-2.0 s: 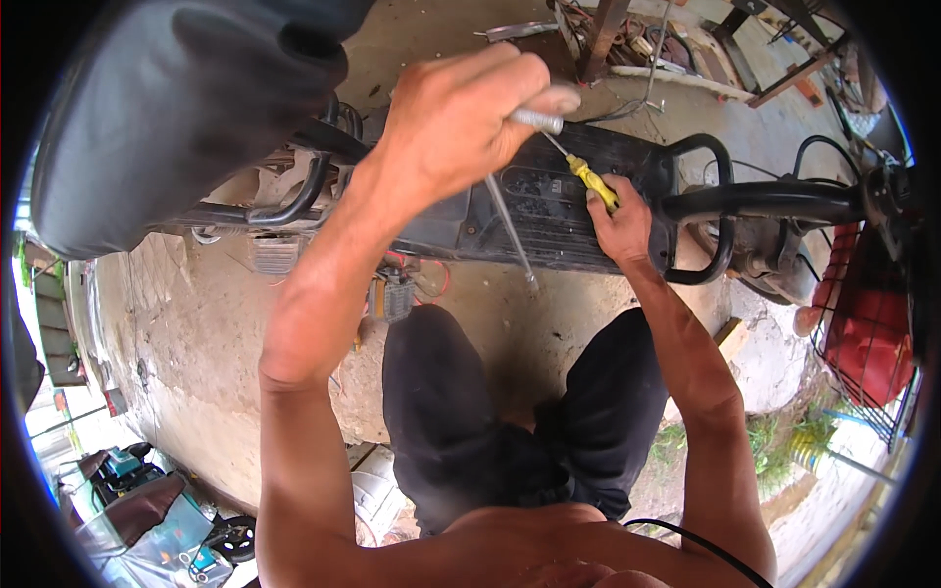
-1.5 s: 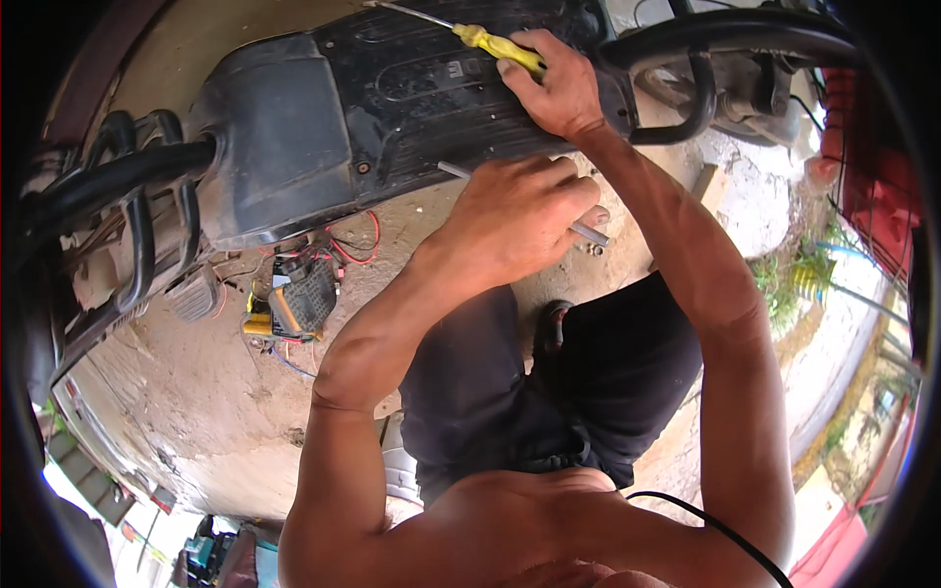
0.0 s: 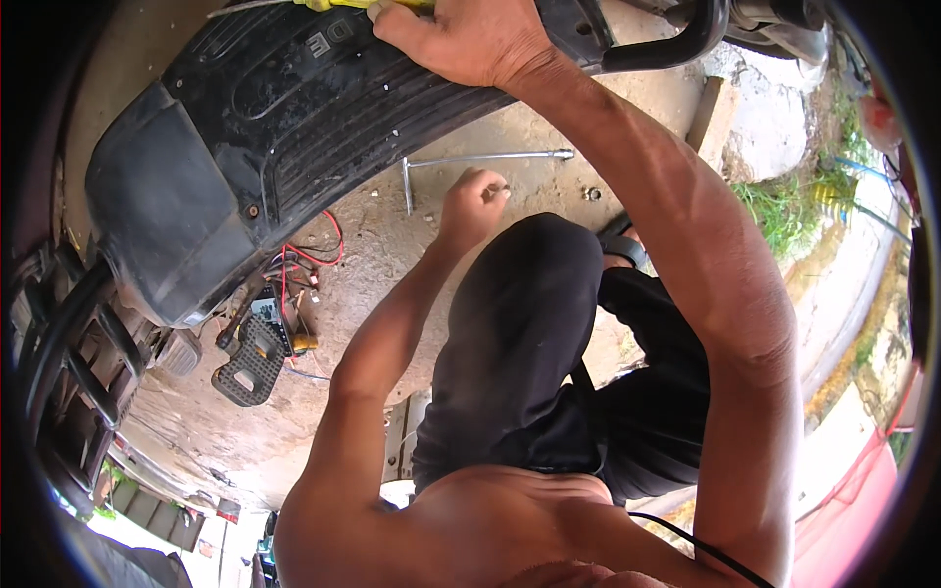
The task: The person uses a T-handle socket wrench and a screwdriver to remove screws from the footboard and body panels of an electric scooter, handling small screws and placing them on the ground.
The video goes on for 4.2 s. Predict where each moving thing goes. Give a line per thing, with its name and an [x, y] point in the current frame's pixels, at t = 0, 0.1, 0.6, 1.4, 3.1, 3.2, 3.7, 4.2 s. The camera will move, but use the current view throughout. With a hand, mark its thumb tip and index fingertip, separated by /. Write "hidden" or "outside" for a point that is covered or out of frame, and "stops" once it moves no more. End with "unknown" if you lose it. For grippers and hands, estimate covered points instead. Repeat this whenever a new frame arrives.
yellow-handled screwdriver: [324, 3] outside outside outside [718, 339] [718, 340] [728, 345] [727, 346]
small dark screw: [506, 188] [497, 186] [459, 203] [404, 61] hidden hidden hidden hidden
left hand: [503, 193]/[499, 186] [496, 195]/[491, 186] [453, 223]/[450, 185] [387, 68]/[378, 49] [552, 28]/[563, 14] stops
right hand: [384, 9]/outside [389, 8]/outside [388, 10]/outside [390, 7]/outside [729, 405]/[750, 350] [730, 406]/[751, 351] [737, 409]/[759, 352] [737, 408]/[758, 351]

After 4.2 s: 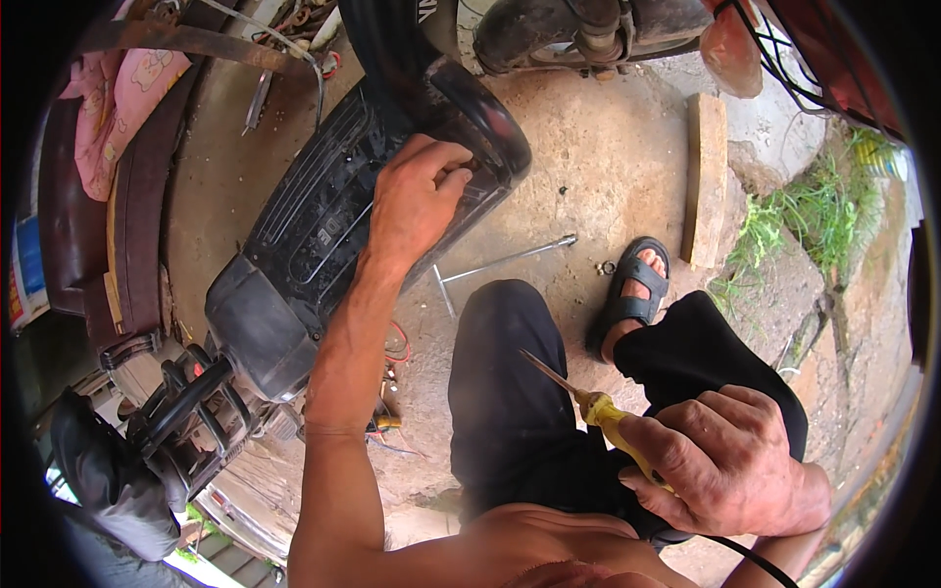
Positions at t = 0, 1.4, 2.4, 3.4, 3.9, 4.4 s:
yellow-handled screwdriver: [598, 410] [597, 411] [487, 189] [471, 160] stops
right hand: [639, 468]/[627, 413] [627, 474]/[632, 423] [494, 168]/[555, 122] [486, 144]/[507, 96] stops

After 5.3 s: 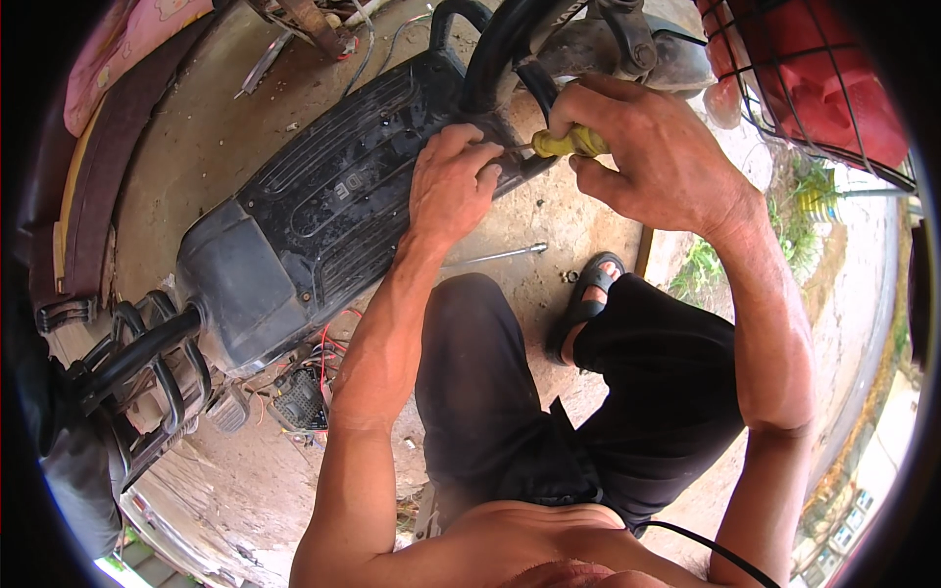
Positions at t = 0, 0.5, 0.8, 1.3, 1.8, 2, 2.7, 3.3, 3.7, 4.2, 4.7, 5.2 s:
yellow-handled screwdriver: [547, 143] [538, 136] [526, 114] [533, 120] [531, 120] [521, 100] [518, 111] [532, 98] [525, 127] [518, 136] [526, 133] [518, 126]
right hand: [587, 157]/[578, 124] [574, 148]/[566, 118] [531, 111]/[538, 72] [538, 100]/[558, 69] [530, 94]/[559, 69] [530, 106]/[519, 59] [511, 113]/[534, 76] [518, 100]/[543, 65] [527, 92]/[571, 74] [532, 130]/[558, 99] [535, 129]/[564, 90] [532, 114]/[555, 73]

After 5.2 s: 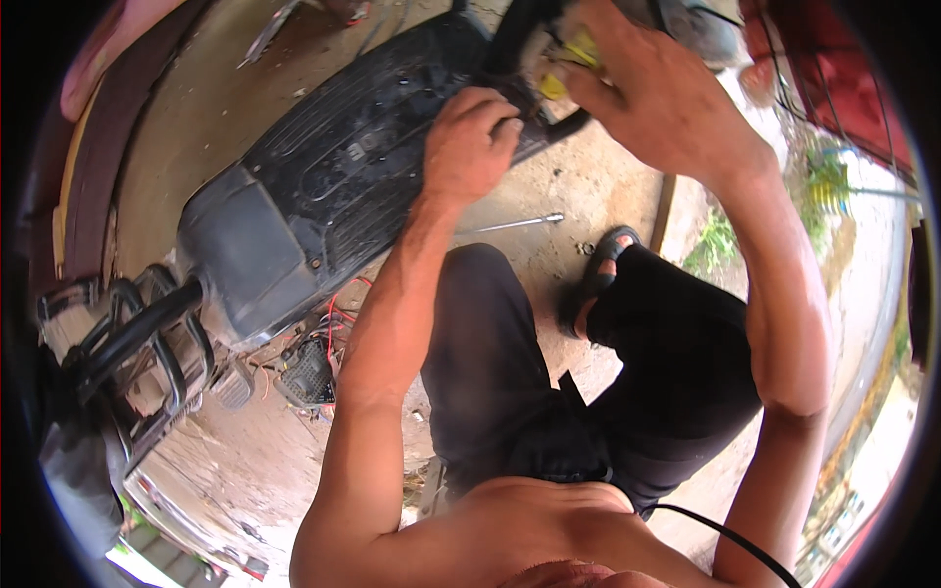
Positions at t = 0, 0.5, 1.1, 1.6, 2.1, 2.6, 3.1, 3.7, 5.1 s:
yellow-handled screwdriver: [553, 85] [543, 89] [569, 83] [572, 86] [566, 94] [564, 95] [561, 89] [559, 86] [599, 81]
right hand: [570, 73]/[593, 35] [562, 71]/[577, 29] [596, 76]/[609, 49] [591, 79]/[592, 51] [584, 87]/[608, 71] [574, 95]/[598, 79] [570, 84]/[590, 63] [571, 81]/[600, 69] [612, 55]/[607, 45]

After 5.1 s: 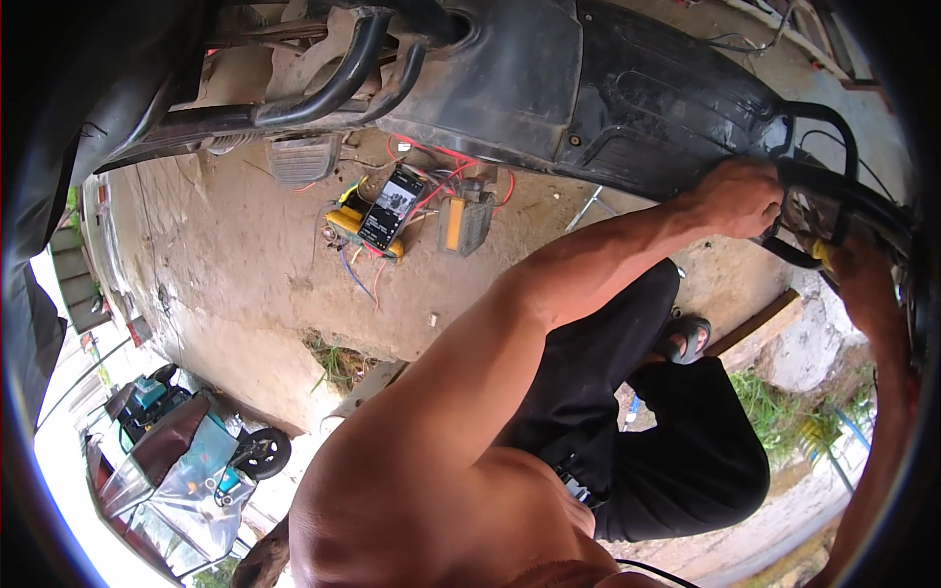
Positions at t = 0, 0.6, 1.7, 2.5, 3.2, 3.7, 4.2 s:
right hand: [841, 251]/[843, 242] [849, 262]/[846, 235] [845, 248]/[845, 241] [842, 256]/[838, 213] [836, 244]/[837, 235] [846, 264]/[839, 225] [834, 258]/[845, 234]

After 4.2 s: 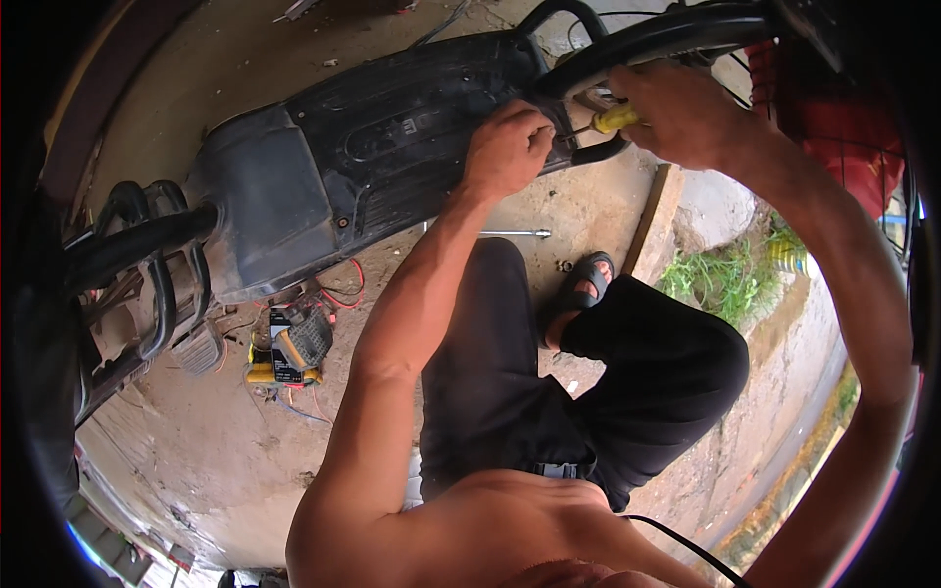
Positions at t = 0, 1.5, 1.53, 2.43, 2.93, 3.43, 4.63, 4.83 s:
right hand: [631, 122]/[628, 91] [635, 131]/[636, 114] [636, 127]/[633, 106] [638, 116]/[646, 106] [642, 124]/[642, 103] [636, 129]/[630, 96] [615, 99]/[641, 109] [630, 111]/[647, 107]

